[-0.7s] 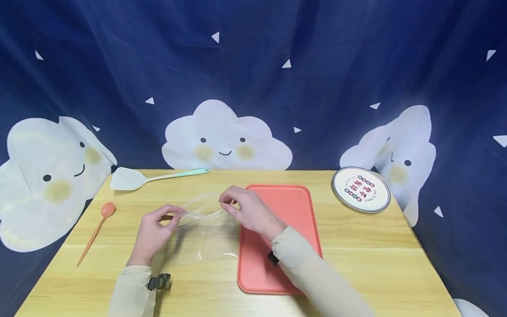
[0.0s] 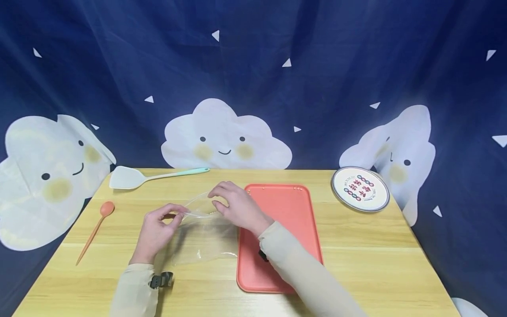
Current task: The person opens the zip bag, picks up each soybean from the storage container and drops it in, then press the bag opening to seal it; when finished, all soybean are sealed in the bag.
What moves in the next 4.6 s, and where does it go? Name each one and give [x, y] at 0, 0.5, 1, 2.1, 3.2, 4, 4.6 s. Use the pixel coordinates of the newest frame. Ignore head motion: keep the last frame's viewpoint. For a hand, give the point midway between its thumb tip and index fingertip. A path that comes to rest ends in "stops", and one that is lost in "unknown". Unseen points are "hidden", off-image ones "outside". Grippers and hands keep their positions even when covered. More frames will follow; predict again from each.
soybean: hidden hidden hidden [297, 188] [281, 185] [224, 196] [210, 203]
right hand: [209, 201] [241, 187] [288, 182] [298, 191] [280, 187] [223, 199] [208, 205]

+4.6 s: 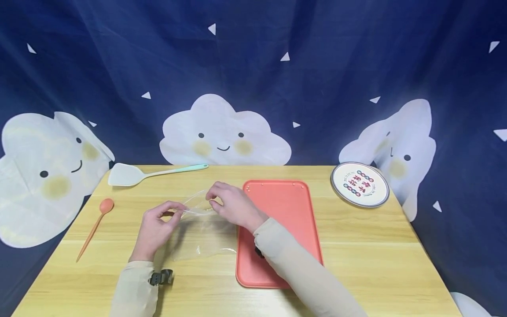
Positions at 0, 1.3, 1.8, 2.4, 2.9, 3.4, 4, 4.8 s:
soybean: hidden hidden hidden [299, 184] [299, 184] [294, 182] [279, 184] [242, 190]
right hand: [206, 202] [290, 183] [300, 187] [301, 187] [301, 188] [294, 184] [277, 187] [240, 194]

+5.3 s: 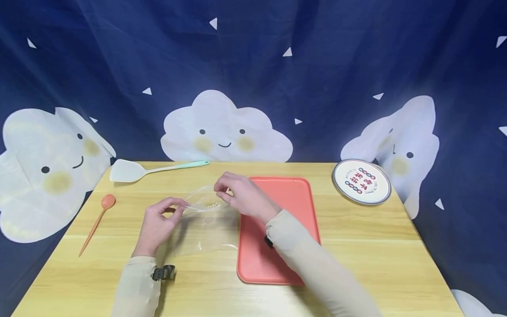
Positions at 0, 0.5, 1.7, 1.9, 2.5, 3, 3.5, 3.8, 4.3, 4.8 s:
soybean: hidden hidden hidden hidden hidden [294, 182] [294, 182] [294, 183] [286, 174] [257, 176]
right hand: [214, 194] [206, 198] [283, 176] [288, 180] [292, 183] [295, 185] [295, 186] [294, 185] [285, 176] [256, 179]

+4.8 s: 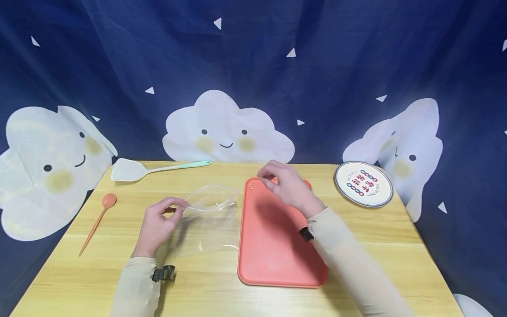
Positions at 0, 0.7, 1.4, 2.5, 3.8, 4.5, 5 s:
soybean: [259, 177] [217, 190] hidden hidden hidden hidden hidden
soybean: hidden hidden hidden [266, 184] [267, 184] [266, 178] [250, 179]
right hand: [258, 180] [215, 193] [224, 188] [264, 182] [268, 186] [264, 178] [248, 181]

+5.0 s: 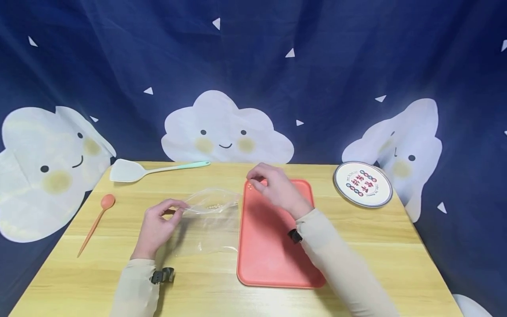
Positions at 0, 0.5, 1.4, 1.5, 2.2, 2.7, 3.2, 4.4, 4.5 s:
soybean: [249, 180] [217, 192] hidden hidden hidden hidden hidden hidden hidden
right hand: [247, 181] [214, 195] [222, 183] [229, 179] [247, 188] [249, 189] [249, 190] [255, 191] [254, 192]

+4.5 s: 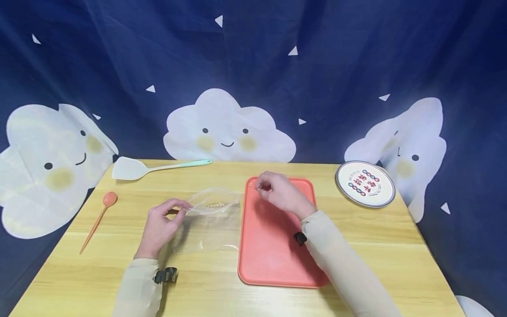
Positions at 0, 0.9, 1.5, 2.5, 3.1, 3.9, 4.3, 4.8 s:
soybean: [256, 188] [214, 198] [208, 197] hidden hidden hidden hidden hidden
right hand: [255, 191] [213, 201] [207, 199] [248, 174] [248, 185] [252, 188] [254, 183] [250, 175]

